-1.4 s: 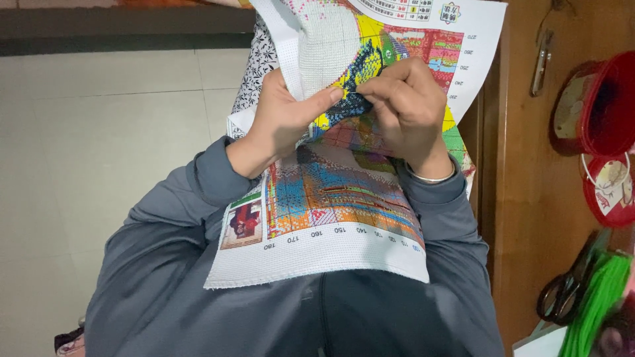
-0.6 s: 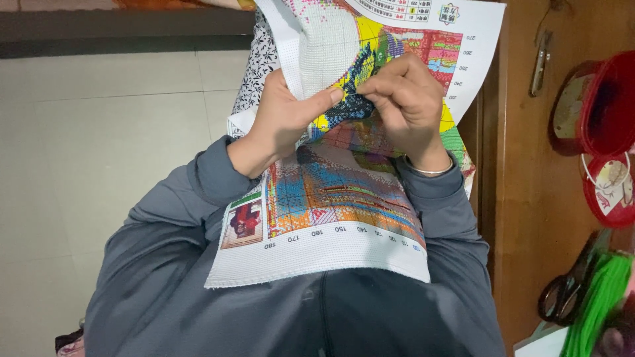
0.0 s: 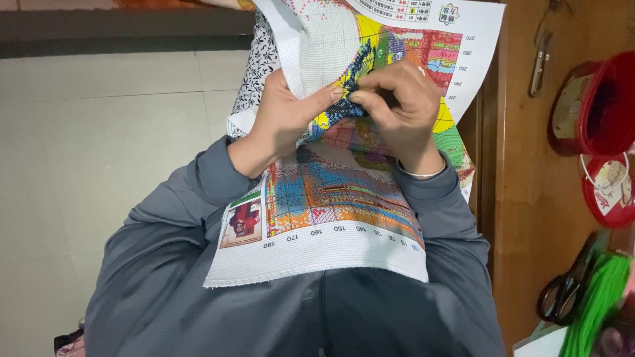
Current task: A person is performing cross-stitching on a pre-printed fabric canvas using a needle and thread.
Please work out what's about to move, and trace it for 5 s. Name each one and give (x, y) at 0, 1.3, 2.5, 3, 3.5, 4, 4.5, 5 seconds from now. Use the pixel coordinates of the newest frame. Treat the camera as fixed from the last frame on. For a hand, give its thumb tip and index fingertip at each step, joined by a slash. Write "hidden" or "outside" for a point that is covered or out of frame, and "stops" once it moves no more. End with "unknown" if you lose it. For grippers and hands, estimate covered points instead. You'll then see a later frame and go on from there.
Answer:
needle with dark thread: (352, 92) (409, 114) (364, 94) (352, 90) (353, 90) (352, 98) (353, 98) (356, 91)
left hand: (334, 98)/(335, 75) (334, 90)/(334, 68) (333, 93)/(336, 70) (334, 94)/(336, 72) (335, 95)/(337, 73) (331, 86)/(334, 66) (331, 85)/(336, 67) (335, 96)/(339, 74)
right hand: (351, 93)/(362, 85) (434, 110)/(437, 116) (374, 97)/(370, 92) (366, 103)/(363, 89) (363, 104)/(360, 91) (356, 106)/(359, 99) (360, 104)/(359, 97) (360, 95)/(366, 86)

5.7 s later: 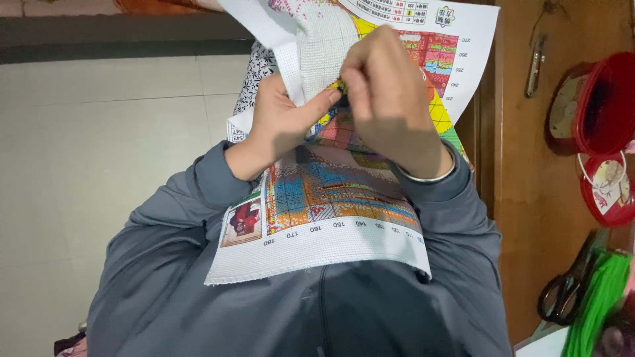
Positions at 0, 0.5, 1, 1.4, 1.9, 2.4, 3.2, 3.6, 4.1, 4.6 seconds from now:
needle with dark thread: (342, 79) (416, 61) (432, 51) (424, 55) (347, 88) (344, 87) (348, 89) (349, 90) (351, 89) (331, 96)
left hand: (330, 98)/(333, 78) (331, 96)/(333, 76) (331, 98)/(334, 75) (326, 88)/(325, 64) (325, 91)/(325, 70) (326, 94)/(326, 71) (330, 95)/(329, 72) stops
right hand: (355, 71)/(354, 69) (428, 55)/(427, 49) (470, 34)/(469, 29) (445, 52)/(454, 48) (363, 96)/(357, 86) (361, 98)/(355, 87) (367, 88)/(355, 88) (366, 90)/(355, 90) (359, 88)/(356, 85) (341, 92)/(342, 91)

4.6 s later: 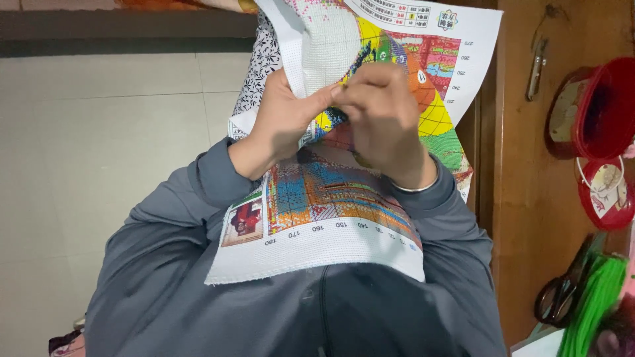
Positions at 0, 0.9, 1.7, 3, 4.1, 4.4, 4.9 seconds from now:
needle with dark thread: (337, 96) (472, 76) (354, 91) (354, 81) (355, 78) (354, 78) (340, 82)
left hand: (337, 95)/(338, 71) (334, 96)/(336, 69) (335, 96)/(335, 72) (334, 83)/(335, 64) stops
right hand: (347, 92)/(349, 92) (500, 75)/(505, 71) (370, 98)/(363, 87) (368, 84)/(359, 79) (369, 78)/(359, 78) (367, 79)/(359, 76) (346, 79)/(345, 75)

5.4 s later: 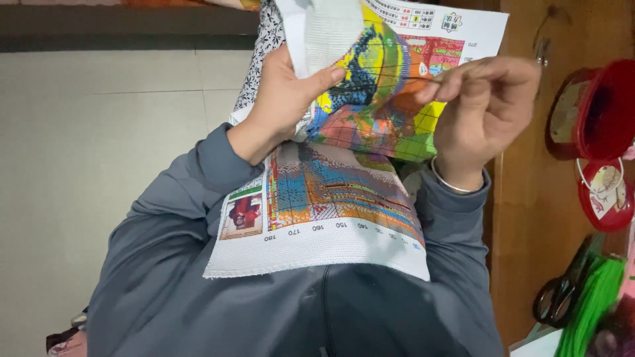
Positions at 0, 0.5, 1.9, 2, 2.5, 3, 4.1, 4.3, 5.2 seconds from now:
printed cross-stitch canvas: (349, 131) (349, 132) (350, 134) (350, 134) (350, 136) (350, 134) (249, 175) (296, 131) (327, 126)
needle with dark thread: (451, 76) (370, 94) (359, 80) (359, 80) (361, 83) (361, 80) (232, 151) (338, 49) (348, 64)
left hand: (337, 76)/(337, 53) (338, 79)/(339, 56) (340, 83)/(342, 63) (340, 84)/(342, 64) (340, 85)/(343, 66) (339, 86)/(339, 63) (216, 149)/(199, 125) (259, 88)/(254, 70) (316, 75)/(320, 55)
right hand: (468, 73)/(470, 70) (386, 86)/(378, 86) (376, 80)/(364, 78) (376, 81)/(364, 80) (373, 83)/(364, 82) (367, 83)/(365, 80) (254, 135)/(245, 140) (356, 57)/(355, 47) (358, 63)/(360, 58)

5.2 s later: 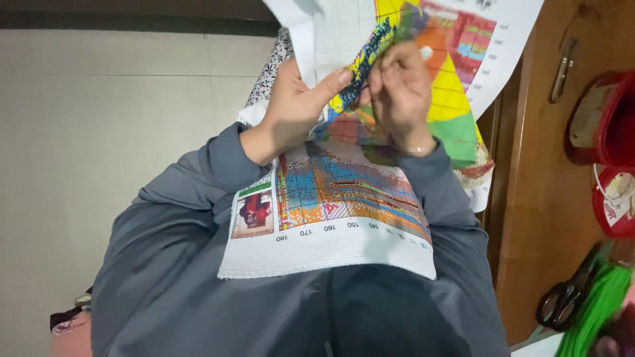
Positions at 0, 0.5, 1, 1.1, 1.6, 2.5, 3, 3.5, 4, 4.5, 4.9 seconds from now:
needle with dark thread: (377, 65) (408, 64) (378, 83) (359, 88) (364, 70) (366, 73) (367, 76) (367, 71) (351, 82) (353, 83) (399, 67)
left hand: (343, 77)/(350, 56) (341, 67)/(346, 47) (343, 69)/(343, 43) (343, 69)/(344, 44) (345, 72)/(347, 48) (345, 76)/(349, 54) (347, 78)/(351, 55) (348, 77)/(350, 54) (348, 77)/(352, 54) (350, 79)/(355, 61) (350, 77)/(354, 62)
right hand: (388, 65)/(390, 60) (433, 57)/(440, 49) (393, 75)/(388, 74) (372, 80)/(371, 78) (377, 79)/(371, 68) (382, 74)/(373, 72) (379, 74)/(372, 76) (373, 75)/(375, 68) (352, 74)/(356, 76) (360, 78)/(362, 77) (396, 70)/(399, 62)

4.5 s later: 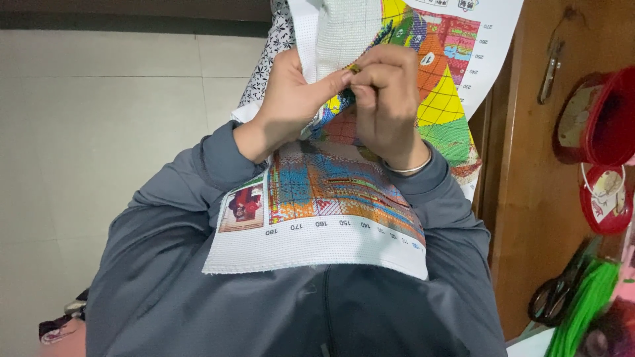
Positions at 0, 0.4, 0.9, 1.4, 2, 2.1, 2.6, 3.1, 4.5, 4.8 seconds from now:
needle with dark thread: (349, 82) (395, 67) (364, 80) (421, 113) (362, 89) (354, 95) (359, 77) (358, 78) (362, 81) (350, 81)
right hand: (356, 77)/(358, 76) (391, 70)/(395, 62) (370, 81)/(374, 81) (460, 107)/(458, 103) (378, 91)/(371, 85) (373, 91)/(367, 86) (374, 86)/(368, 75) (373, 89)/(366, 77) (373, 80)/(368, 78) (360, 84)/(357, 76)

